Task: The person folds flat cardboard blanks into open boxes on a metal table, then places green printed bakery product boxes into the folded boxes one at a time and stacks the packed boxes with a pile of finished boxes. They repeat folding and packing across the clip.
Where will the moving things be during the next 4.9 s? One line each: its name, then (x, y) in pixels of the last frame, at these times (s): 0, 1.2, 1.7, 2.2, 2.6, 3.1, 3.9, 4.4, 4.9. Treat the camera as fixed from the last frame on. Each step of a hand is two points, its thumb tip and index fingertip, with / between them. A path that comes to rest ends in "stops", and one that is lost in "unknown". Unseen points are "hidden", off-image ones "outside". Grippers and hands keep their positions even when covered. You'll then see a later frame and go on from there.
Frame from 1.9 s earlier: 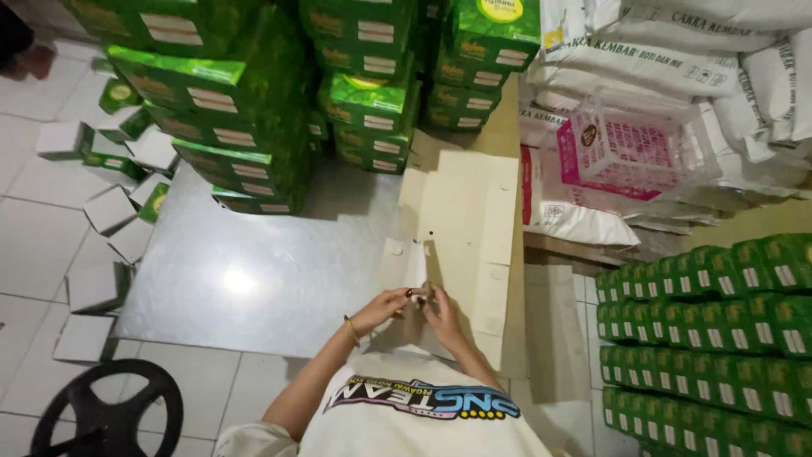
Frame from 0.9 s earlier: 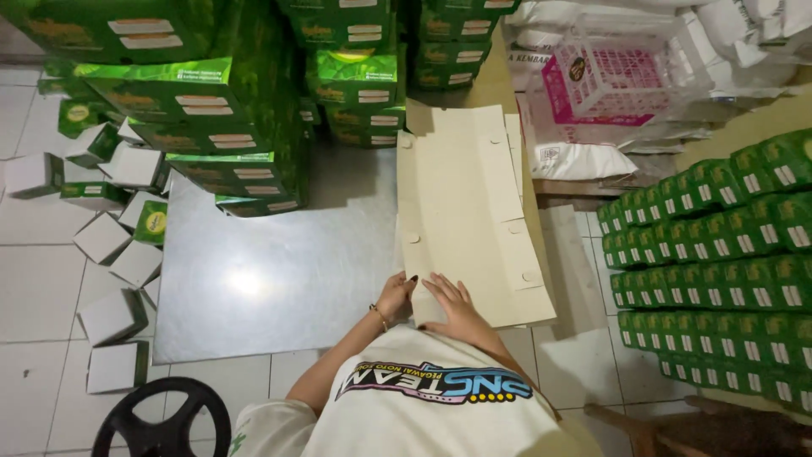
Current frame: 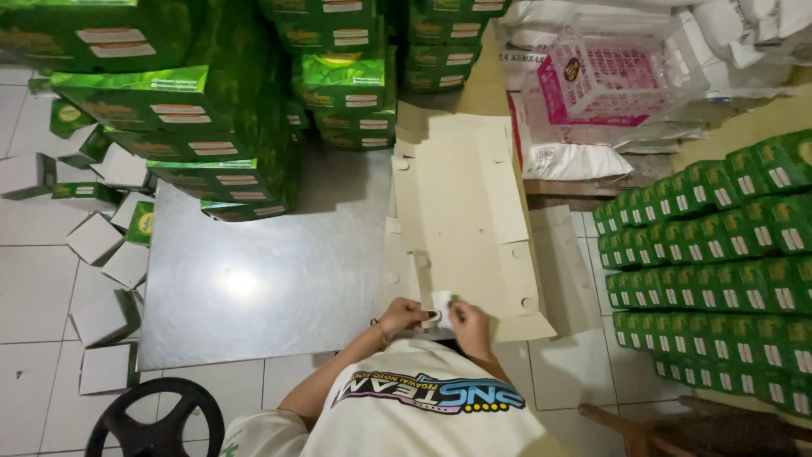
green printed cardboard bakery box: (462, 228) (458, 229) (459, 227) (462, 226) (456, 219) (448, 219) (437, 229) (441, 234) (442, 227)
left hand: (427, 310)/(426, 316) (425, 314)/(423, 318) (431, 303)/(419, 303) (421, 301)/(413, 301) (405, 274)/(405, 276) (450, 337)/(453, 310) (448, 314)/(439, 317) (468, 321)/(454, 324) (469, 315)/(459, 319)
right hand: (454, 307)/(455, 306) (436, 317)/(436, 313) (435, 308)/(432, 295) (429, 305)/(429, 300) (512, 301)/(511, 296) (470, 304)/(465, 290) (449, 318)/(456, 298) (464, 323)/(467, 303) (472, 317)/(476, 296)

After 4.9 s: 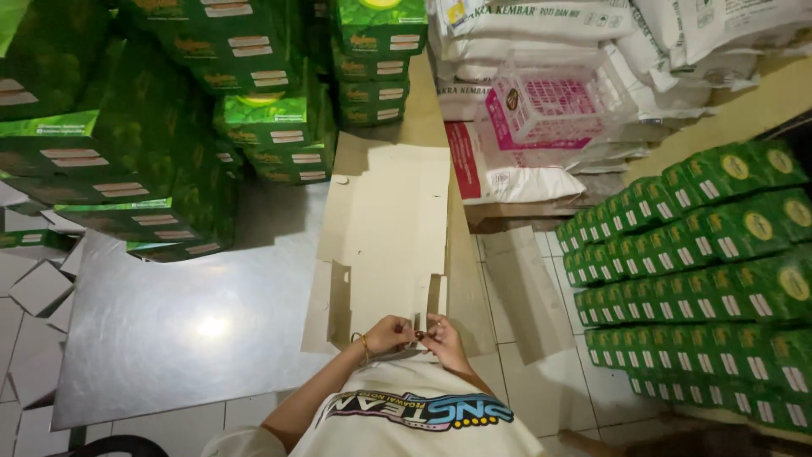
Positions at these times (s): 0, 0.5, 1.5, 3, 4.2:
green printed cardboard bakery box: (387, 248) (386, 248) (395, 248) (408, 247) (403, 246)
left hand: (417, 335)/(407, 341) (423, 339)/(405, 342) (423, 335)/(421, 334) (426, 255)/(423, 244) (422, 290)/(426, 270)
right hand: (422, 338)/(426, 315) (422, 337)/(423, 317) (436, 331)/(434, 333) (439, 286)/(445, 276) (434, 283)/(433, 275)

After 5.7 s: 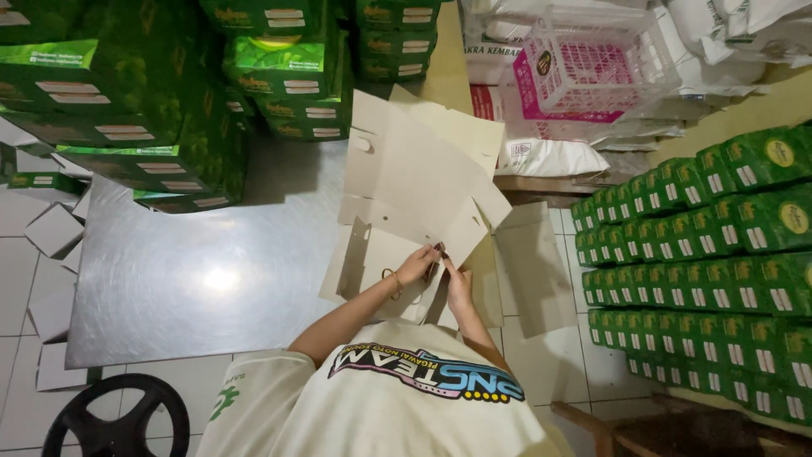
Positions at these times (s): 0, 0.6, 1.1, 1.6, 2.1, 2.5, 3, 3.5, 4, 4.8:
green printed cardboard bakery box: (409, 222) (409, 224) (406, 224) (408, 227) (389, 238) (376, 241) (373, 240) (367, 249) (402, 240) (445, 259)
left hand: (438, 250)/(439, 258) (431, 247)/(434, 257) (431, 247)/(432, 248) (431, 247)/(431, 245) (402, 245)/(397, 227) (401, 256)/(411, 249) (422, 262)/(421, 240) (425, 267)/(427, 249) (400, 244)/(395, 235) (404, 252)/(408, 243)
right hand: (446, 256)/(444, 251) (445, 259)/(444, 254) (441, 271)/(437, 255) (459, 254)/(473, 227) (442, 253)/(435, 228) (440, 250)/(445, 241) (439, 254)/(439, 245) (446, 259)/(446, 257) (477, 244)/(486, 237) (432, 273)/(427, 272)

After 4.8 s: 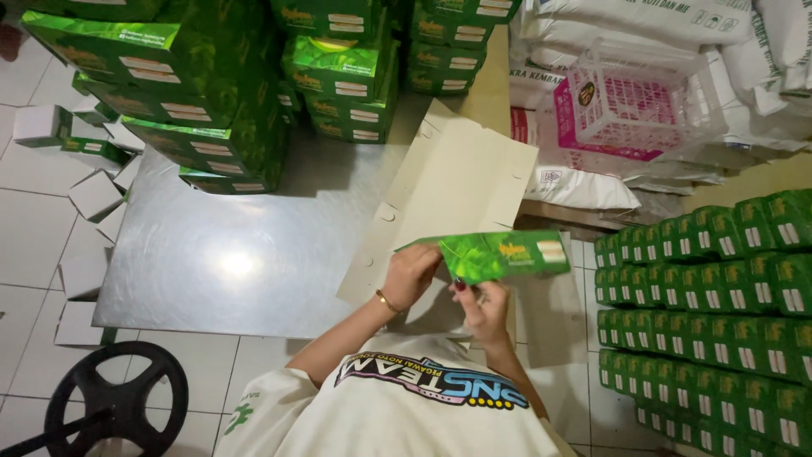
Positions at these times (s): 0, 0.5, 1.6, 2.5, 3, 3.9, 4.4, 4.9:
green printed cardboard bakery box: (476, 273) (459, 264) (489, 263) (472, 257) (483, 255) (463, 279) (465, 271) (458, 279)
left hand: (435, 260)/(442, 252) (422, 257)/(428, 243) (443, 255)/(449, 244) (427, 258)/(409, 208) (415, 277)/(428, 239) (398, 252)/(395, 253) (399, 247)/(387, 247) (399, 248)/(394, 248)
right hand: (462, 285)/(455, 283) (497, 272)/(502, 273) (454, 267)/(459, 264) (457, 245)/(463, 233) (424, 247)/(429, 240) (415, 266)/(418, 253) (408, 258)/(411, 251) (400, 275)/(408, 260)

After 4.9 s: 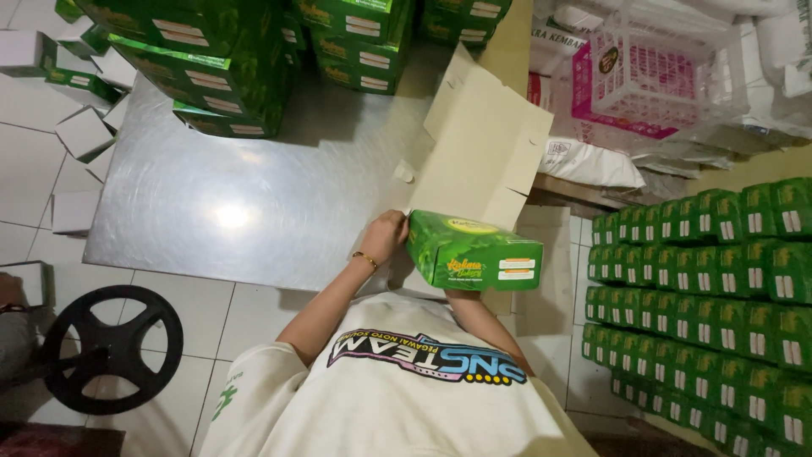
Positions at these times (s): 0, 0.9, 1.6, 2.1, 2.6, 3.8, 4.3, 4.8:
green printed cardboard bakery box: (467, 258) (455, 250) (452, 254) (453, 236) (437, 248) (416, 235) (398, 209) (415, 218)
flat cardboard box blank: (472, 171) (472, 171) (472, 171) (472, 171) (472, 171) (472, 171) (440, 163) (444, 181)
left hand: (408, 222)/(403, 222) (396, 249)/(397, 230) (394, 254)/(407, 249) (391, 235)/(398, 214) (370, 205)/(402, 219) (397, 248)/(373, 207) (371, 221)/(348, 177) (392, 228)/(367, 188)
right hand: (408, 250)/(417, 235) (391, 268)/(396, 244) (483, 275)/(483, 260) (505, 263)/(501, 234) (514, 250)/(495, 242) (469, 260)/(472, 234) (430, 281)/(427, 258) (443, 265)/(460, 235)

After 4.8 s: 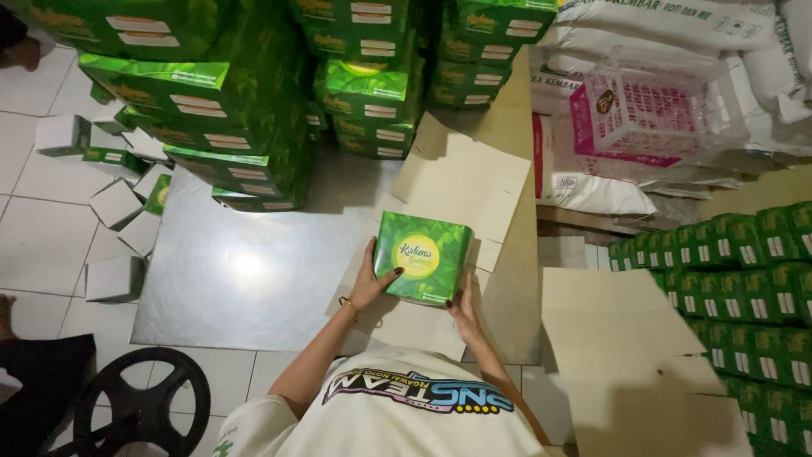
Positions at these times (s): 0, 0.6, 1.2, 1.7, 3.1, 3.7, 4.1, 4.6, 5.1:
green printed cardboard bakery box: (422, 258) (386, 272) (347, 295) (335, 291) outside outside hidden hidden hidden
flat cardboard box blank: (450, 209) (450, 209) (450, 209) (450, 209) (450, 209) (450, 209) (370, 226) (456, 347) (456, 347)
flat cardboard box blank: (624, 349) (624, 349) (624, 349) (624, 349) (624, 349) (458, 217) (447, 224) stops
left hand: (400, 271)/(374, 235) (359, 260)/(337, 230) (309, 294)/(278, 258) (280, 283)/(258, 248) (401, 291)/(384, 261) (387, 269)/(374, 248) (345, 239)/(332, 227) (385, 304)/(389, 298) (389, 282)/(393, 292)
right hand: (453, 302)/(468, 271) (432, 315)/(439, 272) (395, 241)/(380, 233) (380, 242)/(383, 238) (619, 8)/(606, 1) (400, 345)/(403, 289) (400, 333)/(407, 295) (419, 314)/(416, 301) (412, 316)/(414, 311)

